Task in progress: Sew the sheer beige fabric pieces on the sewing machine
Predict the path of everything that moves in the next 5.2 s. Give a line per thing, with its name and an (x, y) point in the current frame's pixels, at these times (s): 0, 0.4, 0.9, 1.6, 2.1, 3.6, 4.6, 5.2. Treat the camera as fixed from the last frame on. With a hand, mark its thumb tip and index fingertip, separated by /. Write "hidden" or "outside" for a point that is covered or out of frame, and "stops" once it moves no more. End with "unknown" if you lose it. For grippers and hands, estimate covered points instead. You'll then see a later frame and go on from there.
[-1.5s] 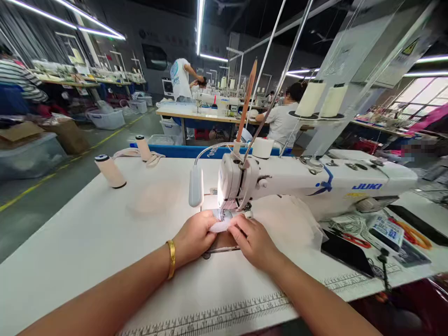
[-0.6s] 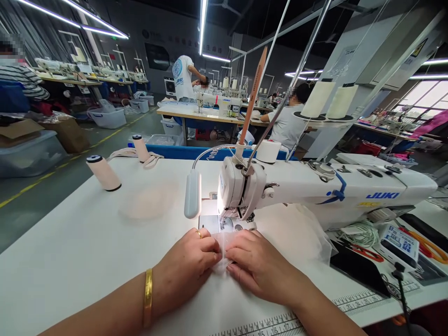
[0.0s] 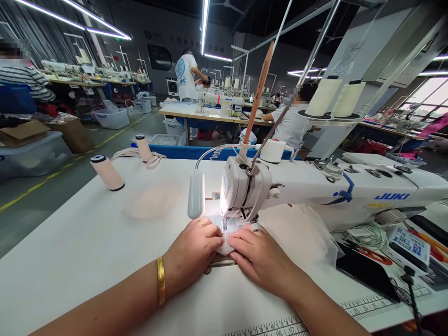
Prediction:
sheer beige fabric piece: (225, 243) (226, 242) (228, 241) (230, 244) (227, 241) (224, 230) (228, 244) (230, 239)
left hand: (218, 240)/(222, 252) (216, 246)/(222, 257) (223, 246)/(217, 260) (223, 256)/(225, 263) (220, 247)/(228, 256) (219, 236)/(217, 230) (222, 248)/(222, 261) (223, 244)/(225, 255)
right hand: (235, 252)/(232, 254) (237, 250)/(235, 257) (241, 245)/(244, 259) (237, 257)/(240, 266) (237, 253)/(233, 257) (237, 241)/(225, 237) (243, 249)/(231, 253) (250, 244)/(233, 243)

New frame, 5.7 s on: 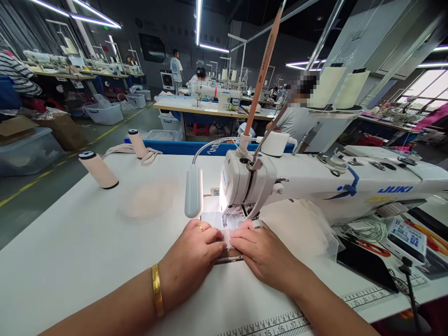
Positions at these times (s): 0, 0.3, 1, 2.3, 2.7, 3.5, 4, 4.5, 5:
sheer beige fabric piece: (227, 235) (226, 235) (227, 224) (208, 254) (215, 256) (218, 251) stops
left hand: (217, 244)/(226, 253) (214, 245)/(222, 259) (218, 228)/(223, 235) (191, 235)/(188, 244) (211, 250)/(209, 251) (225, 237)/(216, 245) (226, 241)/(222, 250) (227, 249)/(216, 249) (227, 248)/(217, 244)
right hand: (241, 244)/(229, 250) (238, 246)/(229, 253) (247, 236)/(228, 228) (227, 272)/(218, 276) (227, 266)/(231, 272) (222, 252)/(228, 246) (229, 241)/(229, 246) (232, 243)/(235, 251) (229, 244)/(231, 251)

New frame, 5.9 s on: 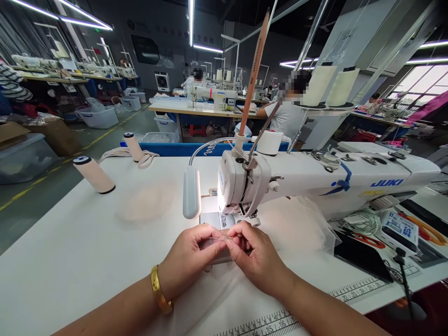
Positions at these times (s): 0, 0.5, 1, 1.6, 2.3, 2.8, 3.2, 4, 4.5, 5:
sheer beige fabric piece: (221, 250) (221, 251) (220, 253) (221, 254) (221, 255) (221, 254) (222, 243) (224, 241) (223, 238) (223, 236)
left hand: (229, 239)/(226, 249) (227, 242)/(226, 246) (226, 249)/(217, 246) (227, 249)/(216, 251) (227, 251)/(217, 252) (227, 248)/(219, 253) (217, 237)/(217, 236) (218, 235)/(224, 243) (217, 230)/(224, 235) (207, 241)/(211, 255)
right hand: (229, 242)/(229, 243) (230, 240)/(232, 248) (230, 242)/(234, 252) (230, 244)/(234, 255) (231, 246)/(237, 257) (231, 244)/(235, 253) (230, 235)/(234, 244) (238, 234)/(225, 234) (236, 230)/(229, 234) (236, 240)/(231, 251)

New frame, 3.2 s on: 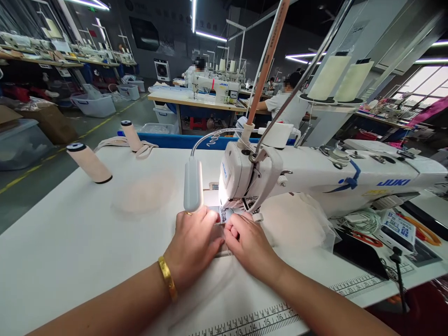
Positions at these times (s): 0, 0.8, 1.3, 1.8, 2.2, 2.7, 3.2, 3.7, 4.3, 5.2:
sheer beige fabric piece: (221, 237) (224, 235) (222, 232) (223, 231) (221, 226) (225, 236) (225, 229) (225, 226) (224, 222) (219, 223)
left hand: (216, 231)/(216, 230) (218, 229)/(223, 237) (217, 224)/(224, 229) (206, 235)/(211, 249) (212, 226)/(225, 230) (215, 240)/(224, 254) (217, 234)/(225, 242) (216, 232)/(224, 238) (217, 225)/(221, 232) (220, 230)/(214, 230)
right hand: (229, 229)/(233, 238) (238, 229)/(225, 229) (236, 225)/(228, 229) (235, 235)/(231, 246) (233, 224)/(229, 231) (241, 244)/(232, 251) (243, 237)/(233, 246) (244, 235)/(228, 239) (241, 230)/(225, 232) (238, 232)/(224, 234)

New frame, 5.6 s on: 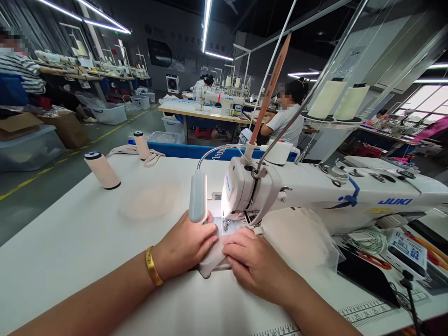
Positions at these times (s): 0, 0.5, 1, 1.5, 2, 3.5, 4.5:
sheer beige fabric piece: (217, 245) (227, 237) (227, 235) (232, 231) (227, 237) (230, 229) (229, 229)
left hand: (214, 234)/(211, 241) (222, 245)/(223, 252) (221, 250)/(219, 250) (221, 238)/(223, 240) (224, 247)/(226, 257) (220, 235)/(225, 239) (218, 233)/(221, 240)
right hand: (236, 247)/(228, 251) (245, 253)/(235, 263) (235, 250)/(236, 260) (234, 239)/(233, 251) (236, 250)/(235, 259) (237, 243)/(227, 249) (237, 241)/(233, 252)

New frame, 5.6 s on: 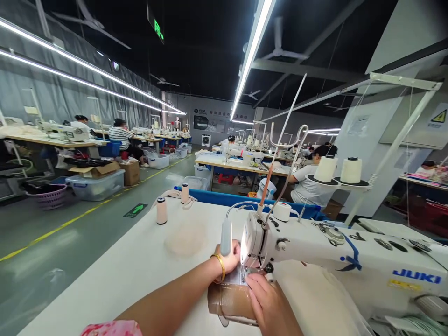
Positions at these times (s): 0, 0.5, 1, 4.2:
sheer beige fabric piece: (239, 275) (219, 266) (196, 302) (199, 221)
sheer beige fabric piece: (311, 299) (311, 299) (311, 299) (300, 281)
right hand: (257, 289)/(243, 282) (253, 298)/(242, 294) (221, 304)/(209, 293) (332, 291)/(325, 286)

